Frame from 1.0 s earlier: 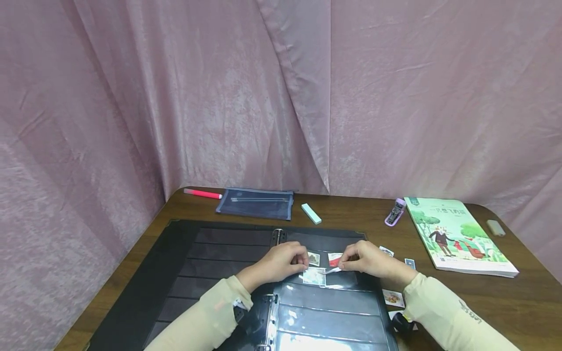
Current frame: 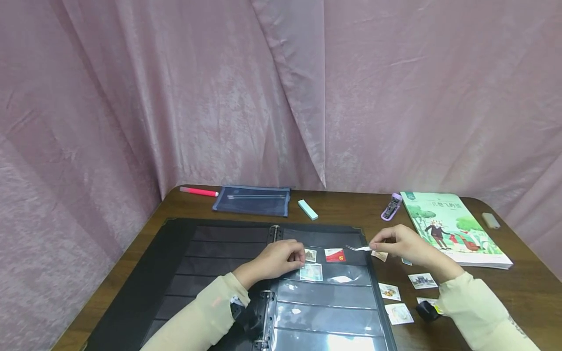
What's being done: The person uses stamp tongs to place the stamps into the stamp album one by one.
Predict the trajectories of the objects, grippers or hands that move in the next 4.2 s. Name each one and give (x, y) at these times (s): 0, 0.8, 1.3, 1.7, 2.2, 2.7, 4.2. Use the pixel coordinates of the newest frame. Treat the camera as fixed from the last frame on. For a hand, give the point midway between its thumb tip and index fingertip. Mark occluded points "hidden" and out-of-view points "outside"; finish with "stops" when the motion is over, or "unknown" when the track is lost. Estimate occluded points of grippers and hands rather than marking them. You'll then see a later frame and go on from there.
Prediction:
metal stamp tongs: (364, 249) (397, 249) (407, 253) (406, 253) (399, 251) (398, 249) (373, 241)
tall stamp with colourful figure: (380, 253) (380, 253) (380, 253) (380, 253) (377, 250) (377, 247) (351, 241)
right hand: (367, 247) (399, 248) (411, 251) (410, 252) (402, 251) (400, 248) (376, 240)

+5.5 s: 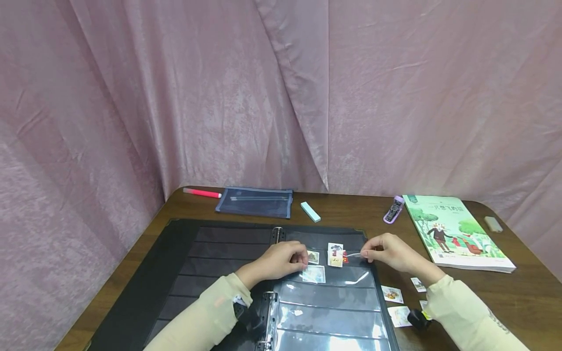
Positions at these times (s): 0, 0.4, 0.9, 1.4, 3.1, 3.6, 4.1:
metal stamp tongs: (356, 255) (354, 261) (353, 265) (354, 265) (370, 253) (394, 247) (413, 247)
tall stamp with colourful figure: (335, 254) (333, 261) (333, 269) (335, 271) stops
right hand: (359, 255) (357, 260) (357, 263) (357, 263) (375, 249) (398, 245) (419, 247)

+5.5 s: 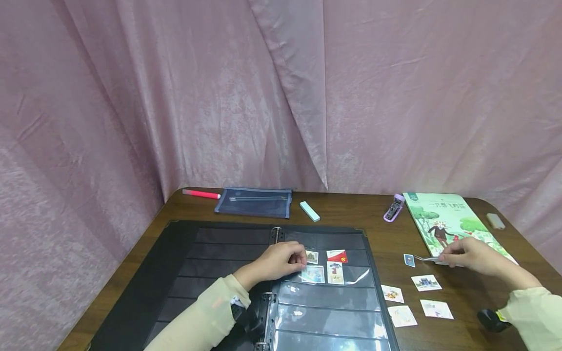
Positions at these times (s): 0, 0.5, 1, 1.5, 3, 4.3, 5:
metal stamp tongs: (431, 259) (427, 260) (427, 258) (429, 253) (387, 244) (370, 259) (368, 264)
small dark blue stamp: (409, 260) (409, 260) (407, 260) (409, 255) (368, 249) (353, 266) (352, 271)
right hand: (437, 260) (431, 259) (429, 257) (433, 251) (390, 242) (374, 255) (371, 260)

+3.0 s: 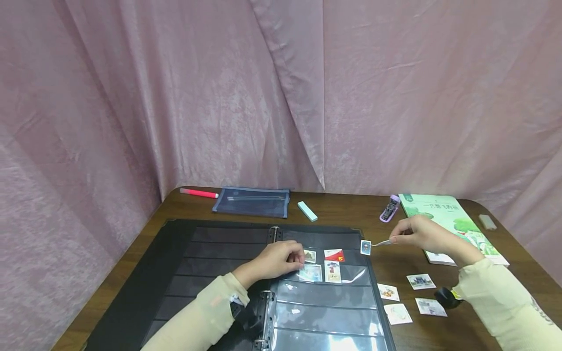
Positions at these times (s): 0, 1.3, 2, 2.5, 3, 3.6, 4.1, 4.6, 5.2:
metal stamp tongs: (384, 243) (367, 258) (364, 263) (365, 263) (367, 257) (382, 258) (396, 265) (408, 277) (417, 287)
small dark blue stamp: (365, 248) (350, 264) (349, 270) stops
left hand: (300, 264) (300, 265) (300, 264) (300, 264) (300, 264) (301, 266) (300, 278) (297, 288) (295, 290)
right hand: (387, 241) (370, 254) (368, 259) (368, 259) (371, 254) (386, 254) (401, 262) (414, 273) (424, 283)

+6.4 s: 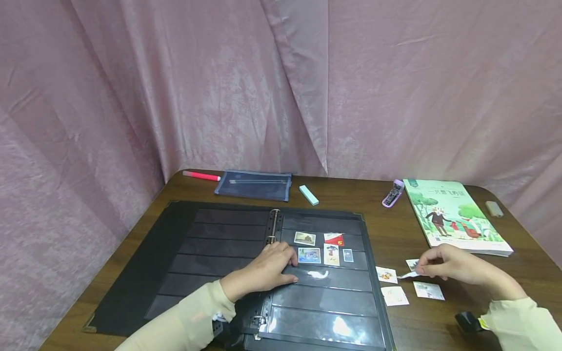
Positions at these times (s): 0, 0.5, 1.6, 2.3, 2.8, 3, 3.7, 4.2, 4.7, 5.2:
metal stamp tongs: (411, 275) (406, 272) (411, 263) (396, 249) (367, 247) (358, 249) (334, 254) (325, 259) (323, 263) (322, 265)
white stamp with orange picture: (386, 275) (387, 275) (391, 272) (375, 255) (348, 253) (338, 254) (314, 260) (306, 267) (304, 272) (303, 275)
right hand: (415, 271) (409, 269) (414, 260) (399, 248) (369, 245) (360, 246) (335, 252) (326, 257) (324, 260) (324, 263)

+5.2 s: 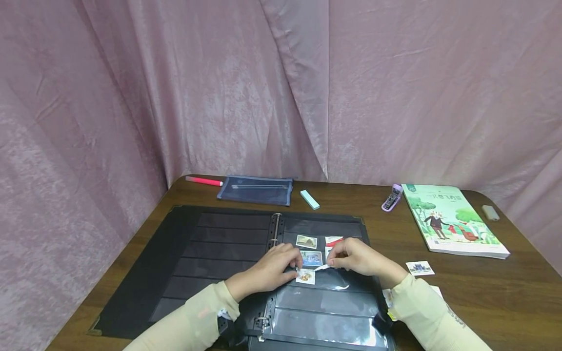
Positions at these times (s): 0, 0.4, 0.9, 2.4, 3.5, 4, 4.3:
metal stamp tongs: (323, 267) (326, 266) (343, 256) (422, 286) (415, 289) (423, 287) (431, 283)
pale white stamp with faint picture: (387, 296) (387, 296) (387, 296) (387, 296) (395, 298) (401, 297) (406, 293)
right hand: (325, 265) (328, 263) (345, 255) (429, 278) (418, 283) (426, 281) (434, 276)

